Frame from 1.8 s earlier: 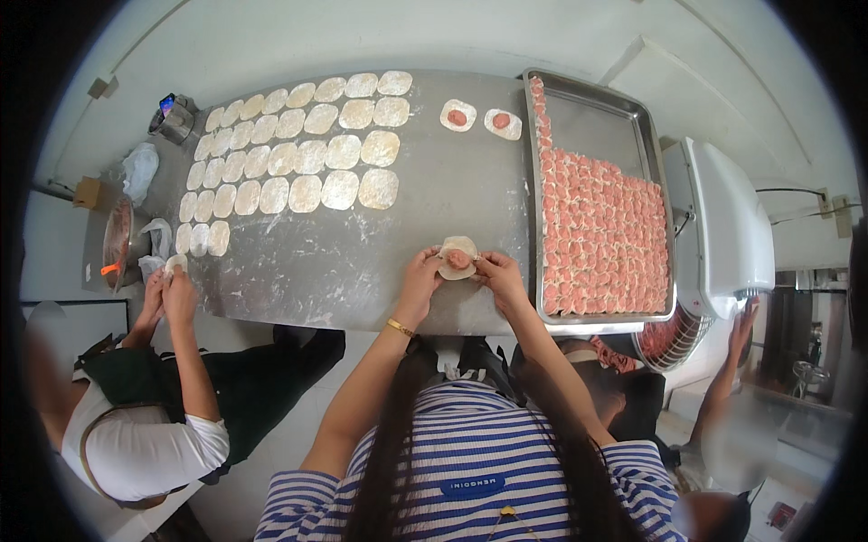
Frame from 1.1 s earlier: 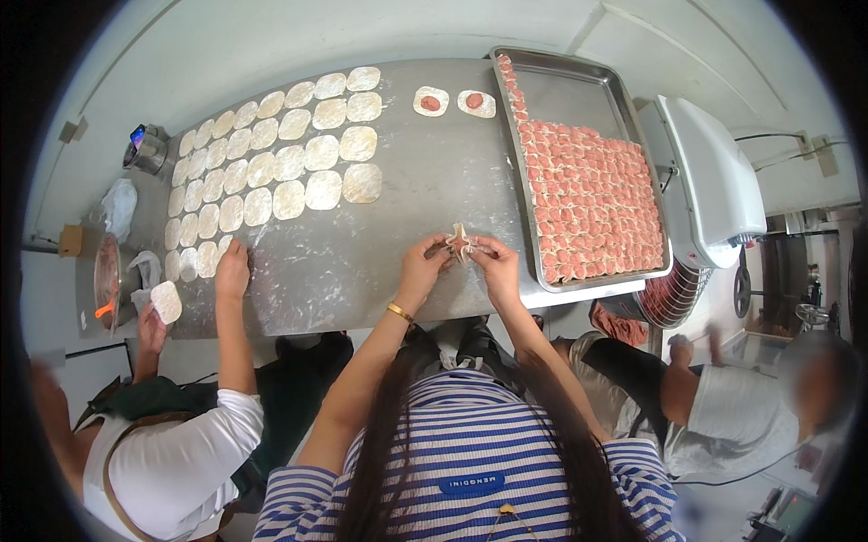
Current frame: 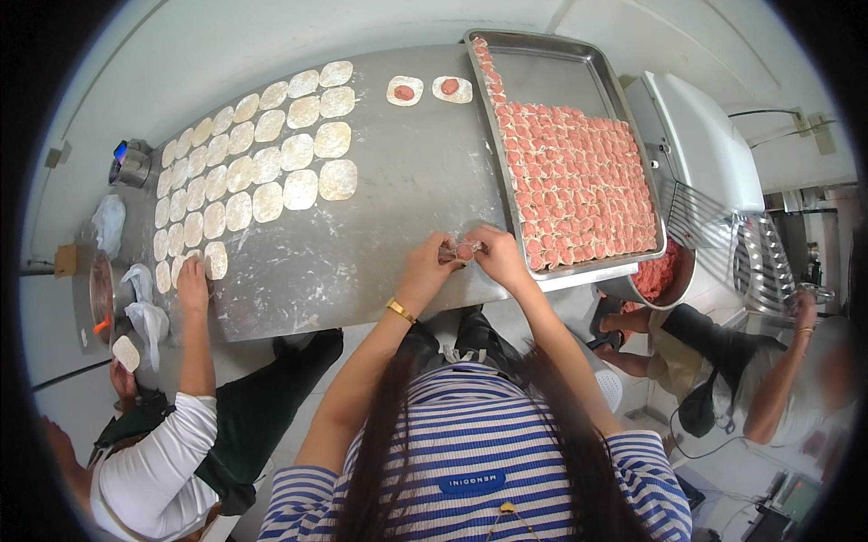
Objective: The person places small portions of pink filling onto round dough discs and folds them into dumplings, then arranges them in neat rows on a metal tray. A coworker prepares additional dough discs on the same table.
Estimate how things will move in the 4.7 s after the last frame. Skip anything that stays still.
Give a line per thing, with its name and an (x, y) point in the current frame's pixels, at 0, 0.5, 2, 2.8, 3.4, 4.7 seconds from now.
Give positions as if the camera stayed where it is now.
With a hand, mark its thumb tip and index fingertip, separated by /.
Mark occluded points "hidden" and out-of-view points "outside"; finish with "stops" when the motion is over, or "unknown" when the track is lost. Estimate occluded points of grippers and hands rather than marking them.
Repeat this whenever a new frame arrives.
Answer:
dumpling wrapper with pink filling: (465, 251) (470, 250) (498, 231) (569, 120) (574, 115) hidden
dumpling wrapper with pink filling: (404, 91) (404, 91) (404, 91) (422, 118) (450, 164) (438, 259)
left hand: (461, 262)/(451, 245) (470, 261)/(460, 247) (411, 163)/(401, 155) (403, 139)/(393, 145) (425, 194)/(420, 193) (425, 268)/(425, 249)
right hand: (478, 252)/(469, 234) (484, 253)/(477, 237) (507, 237)/(498, 220) (576, 122)/(567, 117) (577, 117)/(570, 113) (455, 257)/(448, 246)

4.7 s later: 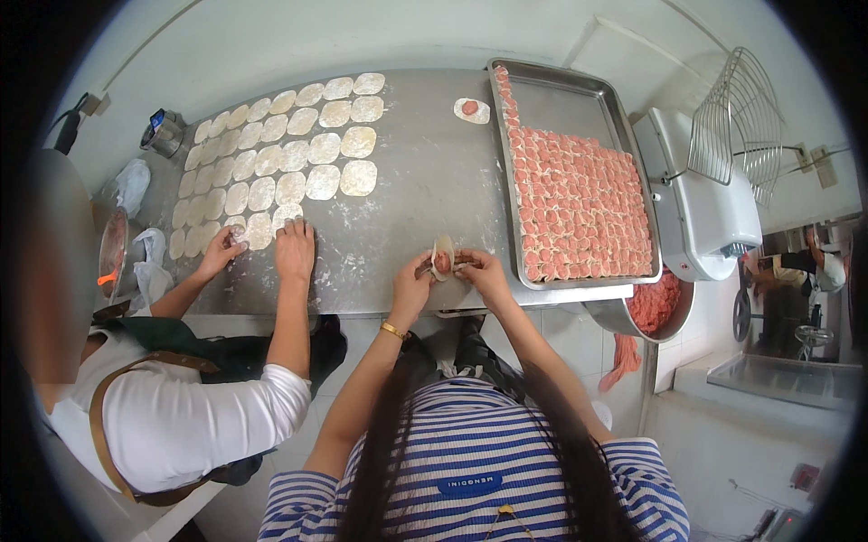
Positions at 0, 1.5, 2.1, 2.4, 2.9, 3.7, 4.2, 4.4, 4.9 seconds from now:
dumpling wrapper with pink filling: (442, 260) (451, 272) (460, 273) (461, 271) (462, 269) (450, 267) (609, 146) (605, 139) (590, 146)
left hand: (429, 270)/(431, 253) (449, 280)/(442, 261) (458, 285)/(454, 268) (457, 282)/(452, 267) (456, 278)/(450, 265) (449, 279)/(444, 266) (431, 262)/(426, 259) (424, 259)/(421, 259) (423, 144)/(411, 145)
right hand: (458, 263)/(453, 253) (468, 274)/(459, 259) (473, 273)/(465, 259) (476, 276)/(467, 260) (474, 274)/(467, 258) (466, 273)/(458, 258) (607, 155)/(607, 142) (605, 143)/(600, 133) (595, 153)/(582, 145)

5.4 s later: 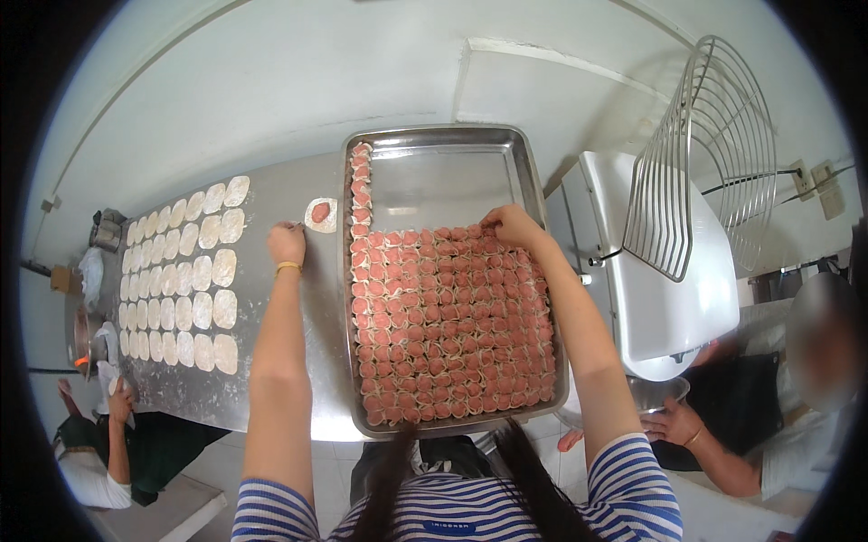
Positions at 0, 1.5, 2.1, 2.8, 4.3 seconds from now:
dumpling wrapper with pink filling: (321, 214) (315, 377) (303, 378) (312, 387) (335, 408)
left hand: (299, 225)/(291, 227) (296, 380)/(299, 369) (285, 385)/(294, 370) (304, 403)/(295, 394) (334, 414)/(329, 404)
right hand: (494, 230)/(481, 223) (326, 377)/(324, 366) (318, 388)/(312, 371) (329, 391)/(326, 378) (347, 411)/(337, 401)

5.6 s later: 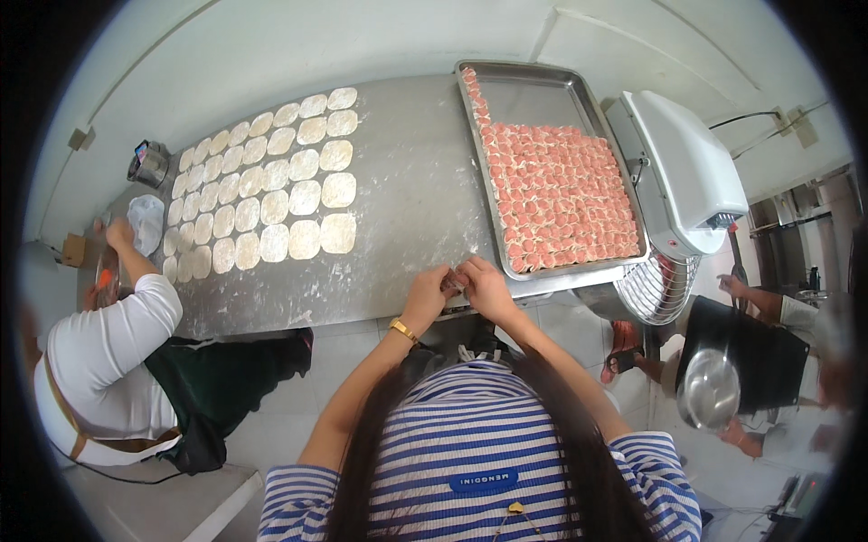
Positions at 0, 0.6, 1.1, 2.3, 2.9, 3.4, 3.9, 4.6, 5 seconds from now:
dumpling wrapper with pink filling: (456, 279) (554, 183) (578, 123) (569, 121) (575, 147) (578, 172) (578, 174) (574, 173) hidden
metal tray of dumplings: (551, 167) (551, 167) (551, 167) (549, 175) (511, 186) (518, 183) (515, 186) (519, 184) (538, 179)
left hand: (453, 290)/(450, 280) (387, 289)/(384, 279) (409, 437)/(403, 437) (515, 281)/(522, 287) (423, 263)/(421, 268) (438, 264)/(442, 272) (439, 275)/(440, 278) (446, 267)/(447, 273) (446, 268)/(445, 273)
right hand: (467, 285)/(461, 274) (552, 194)/(552, 170) (580, 130)/(575, 117) (572, 126)/(567, 115) (580, 151)/(573, 140) (582, 172)/(575, 164) (580, 173)/(573, 167) (577, 176)/(566, 165) (604, 167)/(611, 148)

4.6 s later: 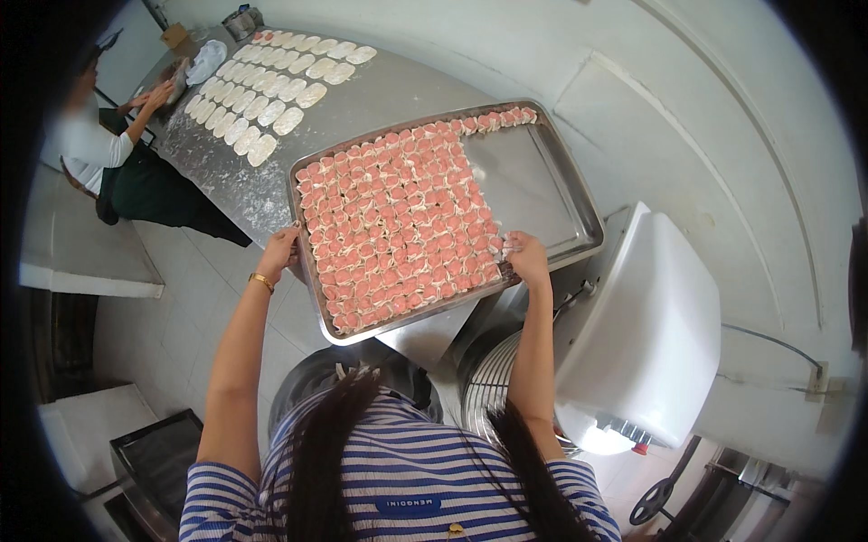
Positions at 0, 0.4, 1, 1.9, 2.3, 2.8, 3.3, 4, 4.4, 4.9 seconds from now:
left hand: (298, 225)/(303, 232) (298, 226)/(302, 231) (324, 283)/(326, 293) (326, 307)/(339, 312) (285, 316)/(294, 317) (269, 340)/(274, 341) (263, 348)/(267, 347) (232, 226)/(238, 229) (242, 72)/(243, 72) (263, 49)/(259, 51)
right hand: (507, 252)/(507, 234) (542, 263)/(572, 251) (557, 215)/(580, 208) (524, 181)/(524, 183) (507, 177)/(508, 182) (492, 176)/(494, 182) (478, 167)/(481, 172) (486, 144)/(485, 148) (349, 143)/(350, 129) (335, 158)/(339, 147)

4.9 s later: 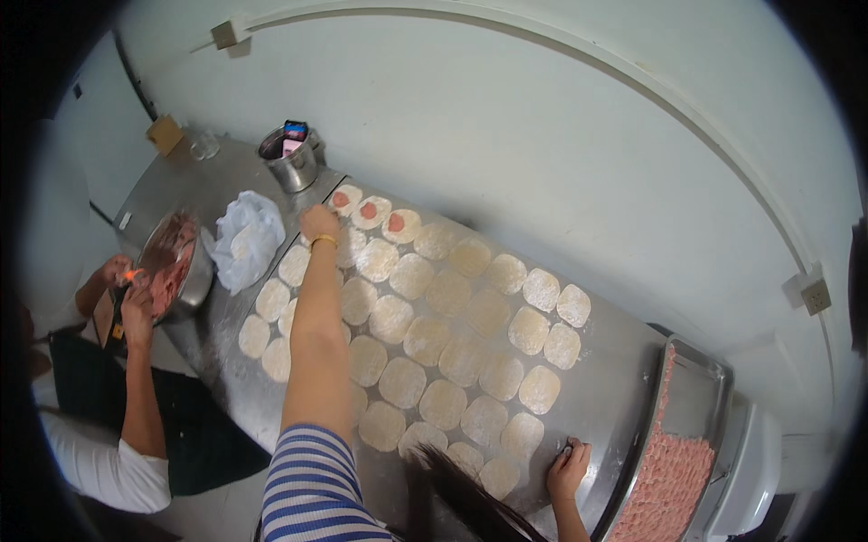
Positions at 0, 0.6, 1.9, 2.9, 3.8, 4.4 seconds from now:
dumpling wrapper with pink filling: (343, 201) (340, 197) (556, 512) (565, 527) stops
left hand: (335, 212)/(325, 213) (322, 196)/(328, 191) (527, 504)/(533, 489) (544, 516)/(546, 508) (549, 523)/(548, 513) (546, 525)/(546, 515)
right hand: (569, 455)/(571, 442) (562, 456)/(567, 442) (556, 499)/(551, 489) (557, 520)/(566, 506) stops

